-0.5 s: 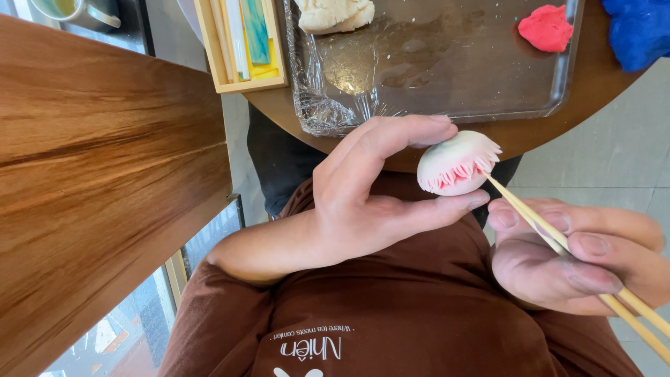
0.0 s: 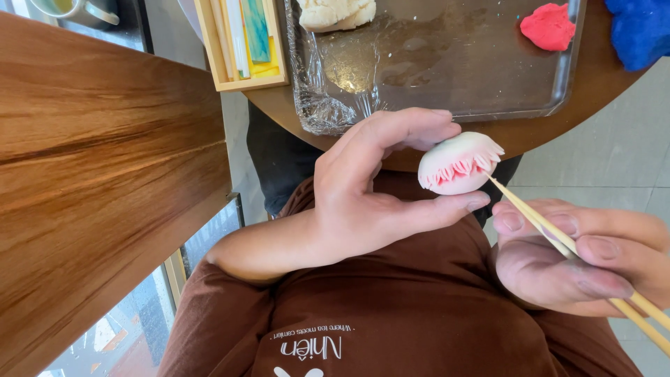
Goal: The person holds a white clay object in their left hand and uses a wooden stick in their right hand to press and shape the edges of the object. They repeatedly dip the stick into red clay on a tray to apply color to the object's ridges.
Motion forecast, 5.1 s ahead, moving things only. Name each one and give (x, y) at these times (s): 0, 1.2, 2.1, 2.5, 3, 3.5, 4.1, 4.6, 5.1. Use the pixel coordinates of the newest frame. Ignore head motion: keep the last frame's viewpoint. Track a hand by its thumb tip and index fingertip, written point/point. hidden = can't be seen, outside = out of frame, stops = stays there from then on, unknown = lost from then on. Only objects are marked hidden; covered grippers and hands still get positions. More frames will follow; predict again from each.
white clay piece with red frilled ridge: (459, 163) (456, 174) (451, 178) (443, 186) (445, 189) (448, 177) (453, 179) stops
wooden stick tweezers: (578, 254) (586, 239) (592, 240) (585, 215) (584, 215) (600, 221) (576, 225) stops
left hand: (481, 203)/(441, 121) (462, 226)/(451, 122) (456, 224)/(453, 117) (451, 228)/(456, 122) (451, 231)/(458, 122) (453, 222)/(456, 116) (454, 216)/(460, 127) (453, 215)/(459, 126) (455, 222)/(464, 129)
right hand: (625, 297)/(594, 239) (635, 281)/(598, 221) (662, 284)/(603, 235) (539, 199)/(613, 203) (640, 233)/(594, 205) (620, 234)/(623, 207) (640, 263)/(593, 215) (638, 266)/(594, 213) (633, 260)/(589, 209)

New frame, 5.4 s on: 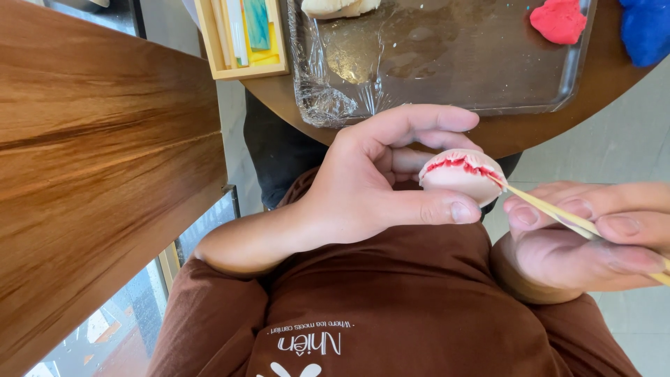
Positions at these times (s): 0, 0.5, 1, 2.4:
white clay piece with red frilled ridge: (463, 177) (463, 175) (464, 178) (469, 163)
left hand: (463, 220)/(471, 122) (462, 214)/(467, 124) (463, 215)/(471, 129) (461, 186)/(476, 121)
right hand: (644, 273)/(579, 216) (643, 274)/(559, 223) (641, 275)/(571, 223) (633, 240)/(610, 214)

